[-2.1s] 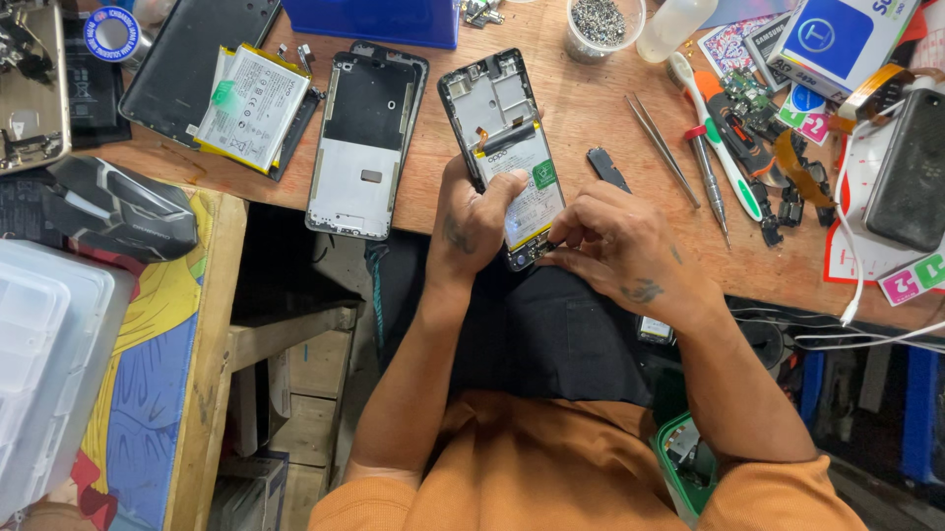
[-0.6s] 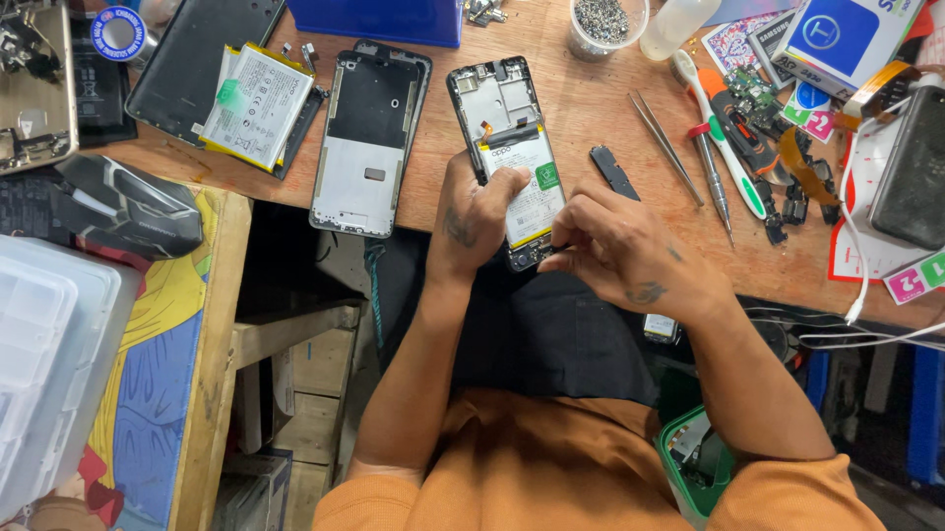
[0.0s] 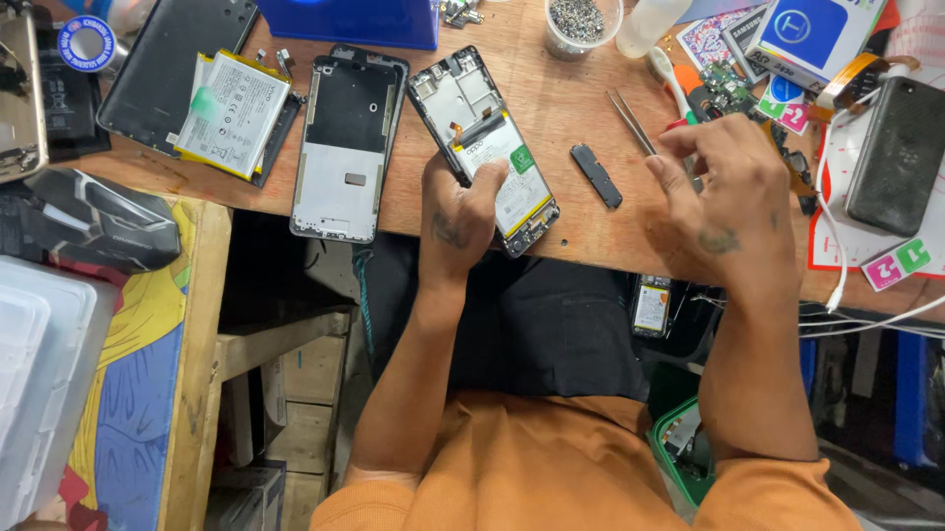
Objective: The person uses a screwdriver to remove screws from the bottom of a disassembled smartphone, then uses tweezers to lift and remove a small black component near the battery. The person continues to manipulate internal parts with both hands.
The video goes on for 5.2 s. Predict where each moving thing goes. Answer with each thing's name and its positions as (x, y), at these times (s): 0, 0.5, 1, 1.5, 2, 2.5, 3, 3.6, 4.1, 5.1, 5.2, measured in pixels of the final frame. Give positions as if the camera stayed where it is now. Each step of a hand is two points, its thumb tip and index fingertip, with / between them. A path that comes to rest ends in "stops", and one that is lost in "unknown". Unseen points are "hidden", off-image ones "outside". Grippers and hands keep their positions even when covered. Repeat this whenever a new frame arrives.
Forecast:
metal screwdriver with red cap: (679, 136) (689, 149) (606, 217) (563, 221) (553, 217) (518, 216) (547, 209) (532, 210) (536, 224) (581, 201) (581, 203)
left hand: (498, 164)/(507, 160) (519, 157)/(505, 137) (520, 169)/(468, 128) (506, 175)/(433, 111) (489, 194)/(480, 153) (489, 196)/(486, 167) (486, 201)/(486, 178) (511, 245)/(497, 210) (511, 246)/(494, 226) (509, 235)/(503, 230) (513, 234)/(503, 234)
right hand: (652, 160)/(668, 143) (688, 163)/(702, 148) (579, 223)/(645, 159) (546, 220)/(575, 177) (540, 216)/(564, 172) (512, 225)/(512, 192) (531, 205)/(541, 165) (550, 219)/(552, 178) (525, 223)/(535, 189) (591, 201)/(628, 159) (592, 202)/(628, 160)

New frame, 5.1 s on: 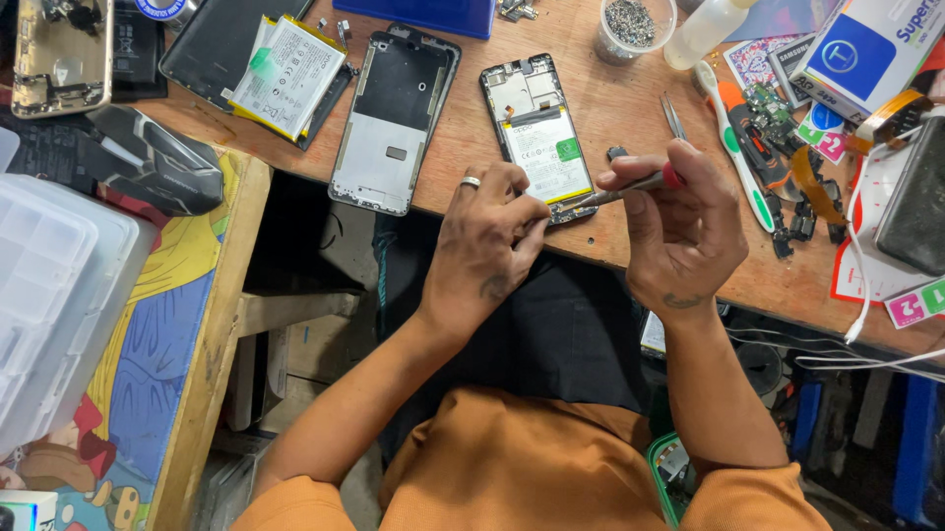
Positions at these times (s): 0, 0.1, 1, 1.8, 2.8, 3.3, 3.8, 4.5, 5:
metal screwdriver with red cap: (623, 190) (623, 192) (639, 189) (673, 168) (722, 166) (695, 160) (668, 169) (664, 154) (664, 154)
small black circuit board: (570, 212) (570, 212) (570, 212) (570, 212) (570, 212) (570, 212) (570, 212) (551, 217) (567, 216)
left hand: (545, 224)/(539, 218) (548, 223)/(539, 222) (529, 227)/(539, 208) (542, 210)/(545, 200) (627, 45)/(600, 54) (588, 79)/(591, 73) (552, 232)/(544, 202) (544, 234)/(541, 198) (541, 236)/(535, 204)
right hand: (631, 194)/(674, 153) (631, 194)/(673, 154) (641, 193)/(689, 149) (684, 163)/(734, 128) (712, 163)/(754, 164) (673, 163)/(694, 143) (661, 180)/(675, 167) (571, 223)/(577, 204) (589, 220)/(587, 213)

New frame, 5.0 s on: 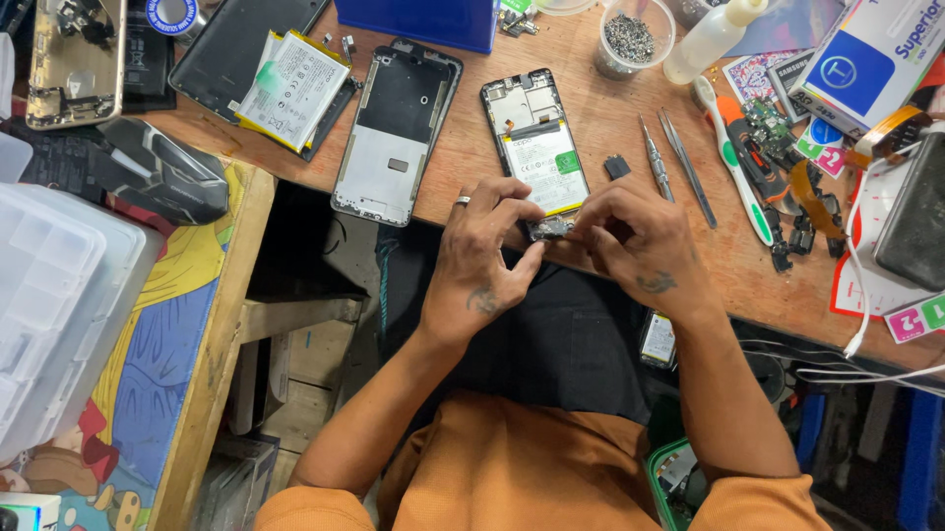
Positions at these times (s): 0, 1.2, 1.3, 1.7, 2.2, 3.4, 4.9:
small black circuit board: (567, 227) (606, 225) (641, 210) (773, 152) hidden hidden hidden
left hand: (540, 248)/(534, 216) (557, 238)/(547, 212) (555, 235)/(547, 208) (552, 242)/(543, 219) (545, 241)/(534, 202) (542, 170)/(547, 162) (536, 189)/(541, 122)
right hand: (588, 232)/(586, 226) (603, 237)/(618, 234) (641, 218)/(654, 219) (772, 167)/(786, 167) (642, 207)/(655, 194) (544, 249)/(593, 180) (555, 207)/(580, 176)

